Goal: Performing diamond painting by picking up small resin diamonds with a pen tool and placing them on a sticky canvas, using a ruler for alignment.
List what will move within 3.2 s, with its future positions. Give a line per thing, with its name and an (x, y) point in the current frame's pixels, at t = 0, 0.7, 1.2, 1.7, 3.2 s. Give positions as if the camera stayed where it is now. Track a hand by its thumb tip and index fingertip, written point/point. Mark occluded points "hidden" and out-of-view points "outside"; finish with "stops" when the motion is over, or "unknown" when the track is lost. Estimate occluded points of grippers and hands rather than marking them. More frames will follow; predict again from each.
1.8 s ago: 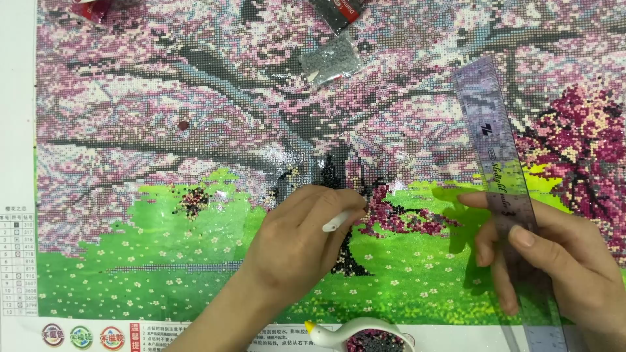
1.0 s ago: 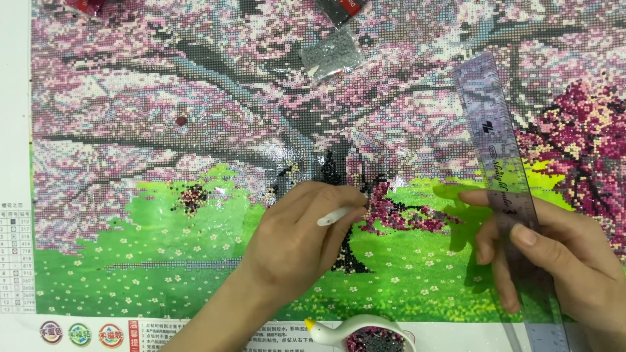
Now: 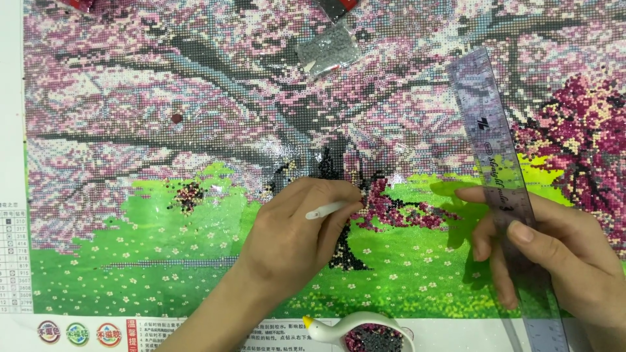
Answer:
white diamond painting pen: (327, 209) (327, 211) (331, 211) (247, 241) hidden
translucent purple ruler: (503, 196) (502, 197) (501, 199) (486, 235) (401, 223)
left hand: (353, 207)/(354, 195) (355, 206)/(356, 195) (357, 208)/(357, 198) (232, 285)/(229, 266) (322, 222)/(328, 219)
right hand: (514, 228)/(465, 189) (511, 229)/(464, 188) (505, 226)/(462, 188) (482, 266)/(474, 190) (438, 234)/(399, 231)

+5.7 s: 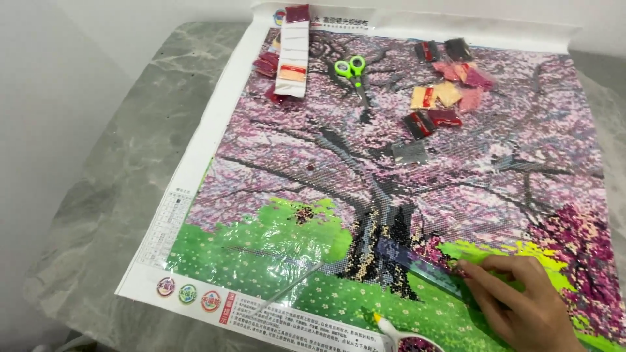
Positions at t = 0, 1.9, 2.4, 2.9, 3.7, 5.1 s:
white diamond painting pen: hidden hidden hidden (126, 157) (367, 166) (356, 156)
small red wax piece: (310, 167) hidden hidden (429, 192) hidden hidden
right hand: (469, 286)/(464, 260) (343, 166)/(343, 160) (400, 162)/(405, 144) (439, 203)/(445, 178) (478, 176)/(520, 159) (468, 177)/(498, 166)

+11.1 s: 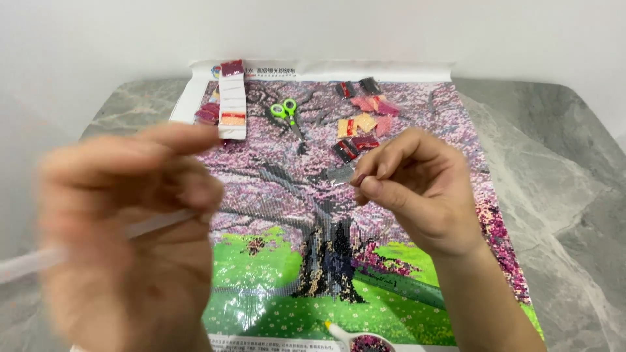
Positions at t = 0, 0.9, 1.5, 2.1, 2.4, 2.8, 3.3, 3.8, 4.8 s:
white diamond painting pen: (103, 240) (292, 170) (287, 167) (290, 167) (288, 169) (283, 185) (304, 249) (305, 252) (300, 263)
left hand: (86, 178)/(134, 153) (306, 169)/(312, 163) (293, 166)/(294, 165) (295, 165)/(296, 164) (294, 166)/(295, 165) (295, 185)/(298, 185) (312, 253)/(313, 252) (316, 256)/(316, 255) (318, 265)/(320, 265)
right hand: (365, 188)/(381, 177) (333, 164)/(339, 158) (328, 175)/(334, 168) (327, 177)/(334, 171) (329, 175)/(335, 168) (339, 201)/(346, 192) (344, 268)/(351, 260) stops

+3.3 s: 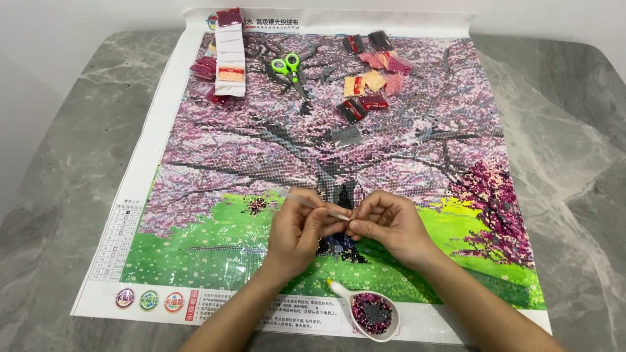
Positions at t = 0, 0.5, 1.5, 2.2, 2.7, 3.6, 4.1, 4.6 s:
white diamond painting pen: (313, 204) (313, 207) (309, 217) (309, 221) (304, 227) (306, 242) (302, 237) (299, 237)
left hand: (322, 208)/(322, 208) (325, 211)/(325, 211) (328, 219)/(330, 220) (329, 224)/(332, 224) (313, 233)/(305, 229) (310, 243)/(308, 240) (320, 241)/(310, 235) (319, 242)/(306, 237)
right hand: (352, 226)/(360, 218) (350, 228)/(358, 220) (353, 230)/(359, 218) (357, 231)/(362, 217) (370, 248)/(376, 231) (380, 255)/(384, 235) (380, 250)/(386, 224) (375, 253)/(384, 229)

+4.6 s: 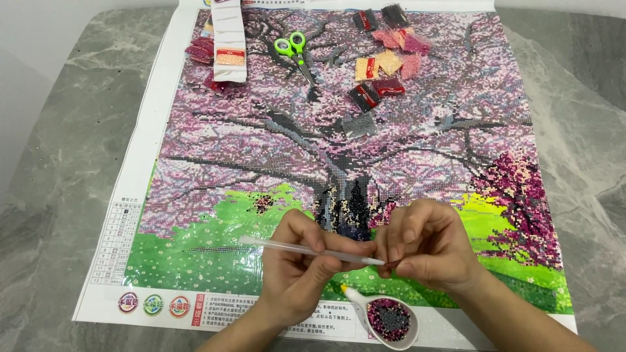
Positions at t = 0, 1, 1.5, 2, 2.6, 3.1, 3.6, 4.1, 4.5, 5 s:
white diamond painting pen: (311, 250) (310, 255) (306, 252) (323, 232) (314, 227) (290, 237) (320, 251) (323, 251) (331, 255) (321, 237)
left hand: (335, 258)/(319, 249) (338, 262)/(324, 253) (339, 259)/(324, 252) (329, 230)/(329, 231) (323, 226)/(323, 226) (327, 242)/(313, 241) (356, 259)/(346, 251) (358, 263)/(346, 253) (368, 266)/(353, 259) (342, 246)/(334, 242)
right hand: (398, 270)/(409, 243) (388, 277)/(403, 253) (372, 284)/(391, 264) (367, 277)/(386, 261) (378, 224)/(393, 211) (372, 218)/(380, 208) (390, 265)/(381, 236) (390, 271)/(380, 237) (388, 269)/(380, 240) (393, 242)/(386, 215)

